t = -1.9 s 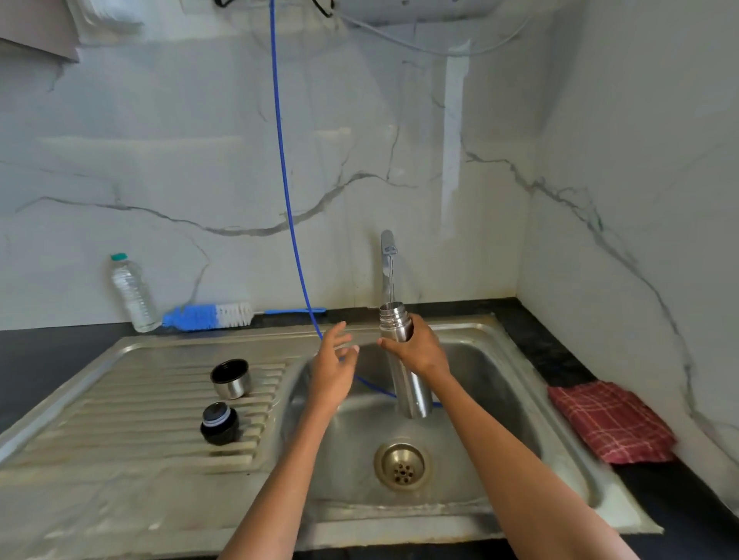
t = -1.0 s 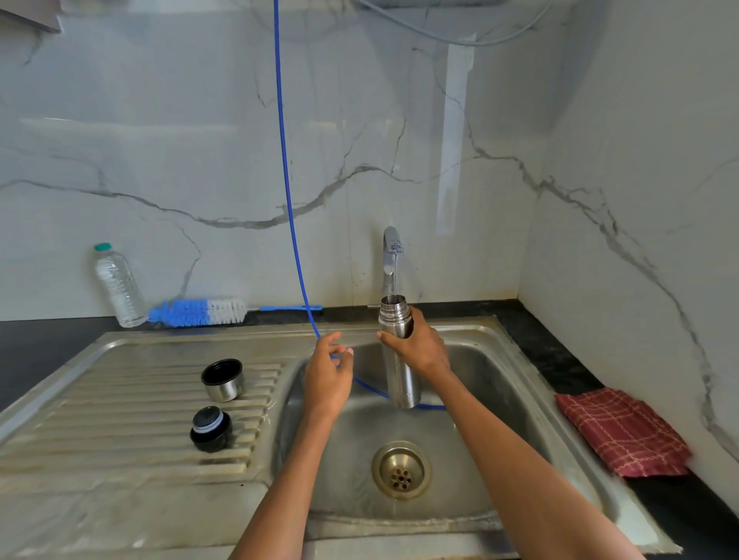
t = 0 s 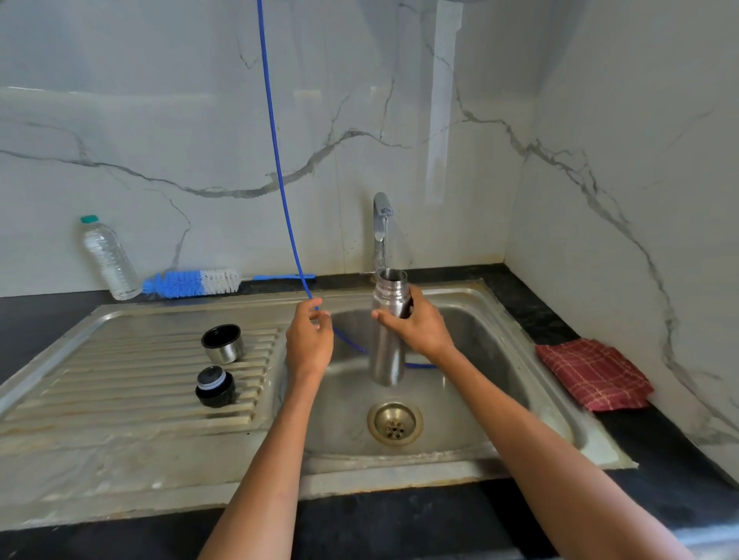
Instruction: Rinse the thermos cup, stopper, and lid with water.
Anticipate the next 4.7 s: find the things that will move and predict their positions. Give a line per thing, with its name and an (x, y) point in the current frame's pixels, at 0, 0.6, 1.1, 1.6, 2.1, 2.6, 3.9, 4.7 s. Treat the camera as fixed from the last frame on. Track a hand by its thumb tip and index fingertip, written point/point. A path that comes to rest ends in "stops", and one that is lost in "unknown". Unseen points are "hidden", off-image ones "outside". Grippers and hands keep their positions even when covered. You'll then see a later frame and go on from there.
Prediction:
stainless steel thermos body: (389, 329) (406, 337) (394, 343) (405, 335) (377, 318) (372, 313) (408, 329) (435, 313)
left hand: (321, 315)/(320, 303) (318, 317)/(319, 305) (318, 317)/(318, 306) (319, 316)/(319, 306) (339, 319)/(340, 339) (327, 313)/(335, 328) (304, 334)/(309, 327) (308, 330)/(312, 321)
right hand: (373, 317)/(393, 296) (384, 325)/(402, 303) (381, 323)/(399, 303) (381, 316)/(404, 298) (377, 292)/(395, 277) (399, 286)/(406, 291) (388, 301)/(409, 285) (400, 329)/(396, 288)

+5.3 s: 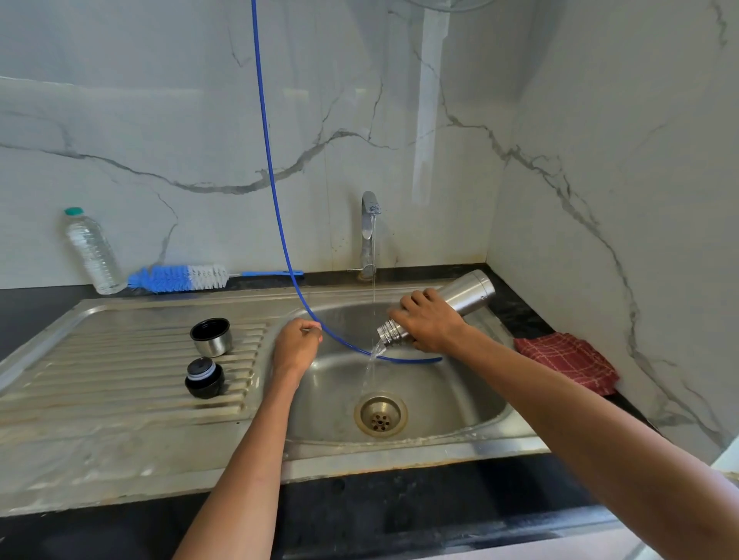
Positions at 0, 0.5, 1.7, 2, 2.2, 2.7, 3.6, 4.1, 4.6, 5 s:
stainless steel thermos body: (439, 308) (422, 287) (361, 298) (362, 297) (369, 302) (373, 309) (388, 314) (364, 307) (349, 293) (335, 299)
left hand: (314, 330)/(322, 328) (322, 332)/(327, 333) (366, 313)/(353, 315) (348, 305)/(353, 317) (341, 305)/(343, 313) (369, 273)/(345, 278) (387, 288)/(358, 265) (363, 278)/(334, 280) (331, 279)/(322, 292) (326, 302)/(316, 309)
right hand: (413, 336)/(393, 308) (415, 327)/(388, 315) (369, 247)/(372, 259) (365, 263)/(367, 276) (354, 277)/(375, 274) (348, 303)/(377, 276) (372, 323)/(394, 293) (351, 321)/(364, 284) (372, 299)/(391, 281) (364, 274)/(369, 287)

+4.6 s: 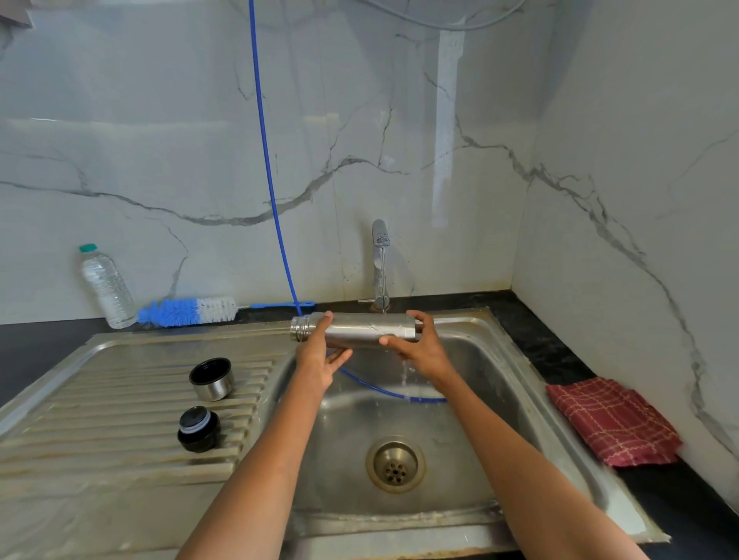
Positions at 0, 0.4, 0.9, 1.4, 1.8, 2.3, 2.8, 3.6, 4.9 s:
stainless steel thermos body: (358, 329) (343, 336) (369, 355) (376, 331) (360, 301) (364, 323) (365, 302) (292, 288) outside
left hand: (338, 315)/(329, 328) (332, 342)/(322, 347) (318, 360)/(310, 363) (325, 339)/(329, 330) (288, 305)/(298, 298) (340, 334)/(330, 318) (388, 318)/(353, 296) (320, 301)/(285, 283) (38, 371)/outside
right hand: (382, 337)/(405, 314) (374, 309)/(381, 321) (353, 319)/(388, 294) (350, 304)/(385, 261) (327, 264)/(371, 223) (339, 275)/(379, 246) (352, 239)/(408, 216) (354, 335)/(360, 338) (95, 402)/(116, 415)

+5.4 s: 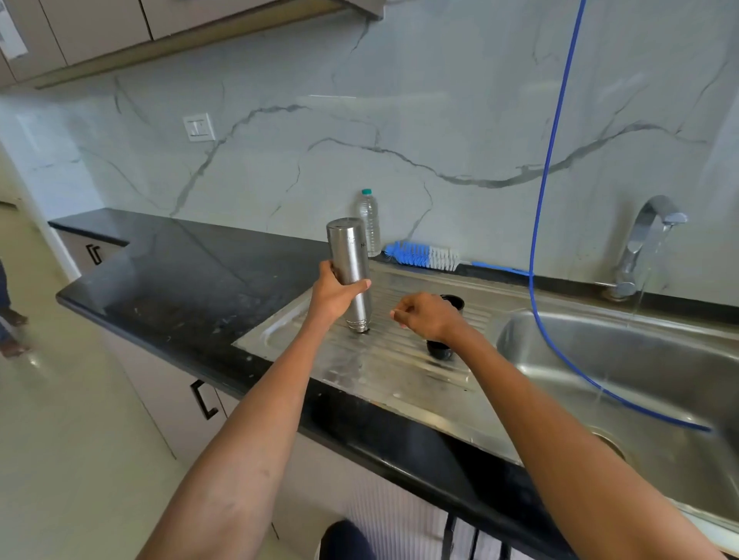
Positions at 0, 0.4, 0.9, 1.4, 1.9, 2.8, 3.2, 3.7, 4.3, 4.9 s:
black thermos stopper: (439, 349) (439, 349) (439, 349) (439, 349) (439, 349) (517, 307) (624, 330) (643, 326) (628, 318) (633, 326)
left hand: (369, 281)/(341, 267) (374, 284)/(345, 268) (375, 286)/(347, 271) (378, 285)/(346, 269) (369, 270)/(353, 260) (537, 325)/(519, 301) (632, 326)/(617, 332) (576, 285)/(581, 302) (569, 299)/(569, 309) (575, 308)/(571, 313)
right hand: (391, 312)/(397, 320) (397, 315)/(403, 323) (403, 315)/(409, 325) (403, 315)/(409, 325) (439, 289)/(434, 290) (560, 332)/(560, 314) (625, 350)/(633, 315) (628, 336)/(643, 318) (640, 322)/(624, 318) (611, 337)/(634, 319)

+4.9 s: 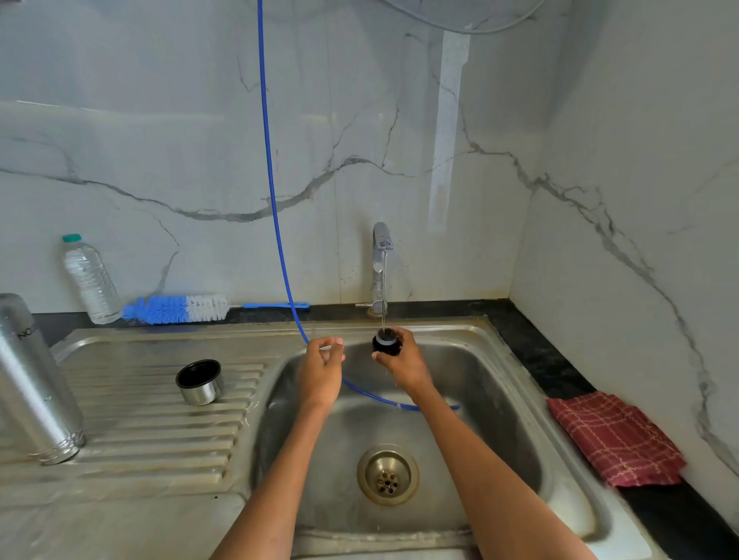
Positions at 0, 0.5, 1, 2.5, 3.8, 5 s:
black thermos stopper: (387, 343) (383, 362) (393, 353) (384, 346) (384, 340) (404, 346)
left hand: (336, 339)/(336, 345) (338, 345)/(334, 346) (339, 351)/(336, 346) (341, 353)/(340, 348) (339, 352)/(337, 348) (343, 366)/(338, 361)
right hand: (373, 357)/(389, 334) (375, 380)/(386, 356) (384, 374)/(397, 347) (382, 329)/(385, 352) (375, 353)/(383, 333) (399, 359)/(401, 328)

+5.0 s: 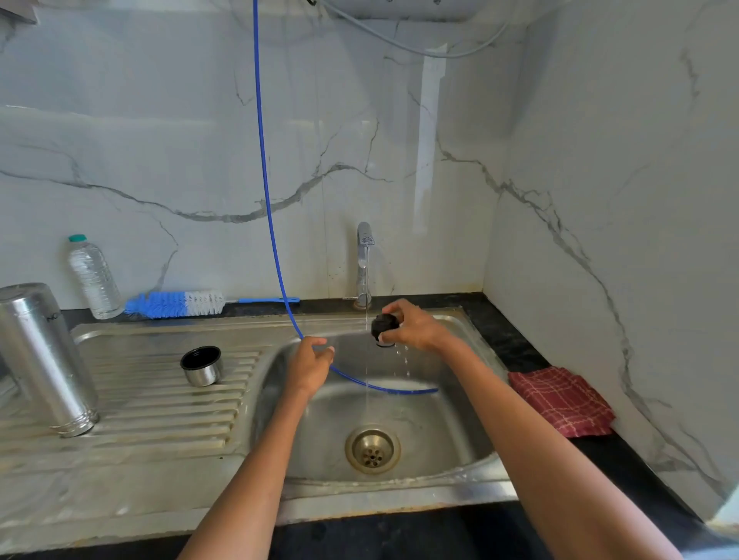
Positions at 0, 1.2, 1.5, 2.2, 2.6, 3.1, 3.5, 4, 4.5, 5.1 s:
black thermos stopper: (385, 329) (364, 377) (296, 346) (171, 389) (167, 403) stops
steel cup lid with black interior: (202, 366) (202, 366) (202, 366) (202, 366) (202, 366) (202, 366) (202, 363) (270, 321) (369, 340) (370, 340)
left hand: (331, 350)/(327, 346) (295, 368)/(302, 362) (225, 365)/(236, 361) (104, 409)/(115, 398) (106, 412)/(116, 403) (113, 409)/(123, 400) (118, 391)/(128, 384) (170, 356)/(183, 352) (318, 345)/(325, 344) (325, 350)/(330, 345)
right hand: (381, 341)/(383, 315) (358, 389)/(367, 369) (284, 356)/(291, 332) (168, 406)/(170, 374) (163, 415)/(165, 383) (158, 399)/(171, 371) (182, 377)/(215, 342) (251, 337)/(273, 308) (353, 353)/(375, 335) (355, 358)/(374, 335)

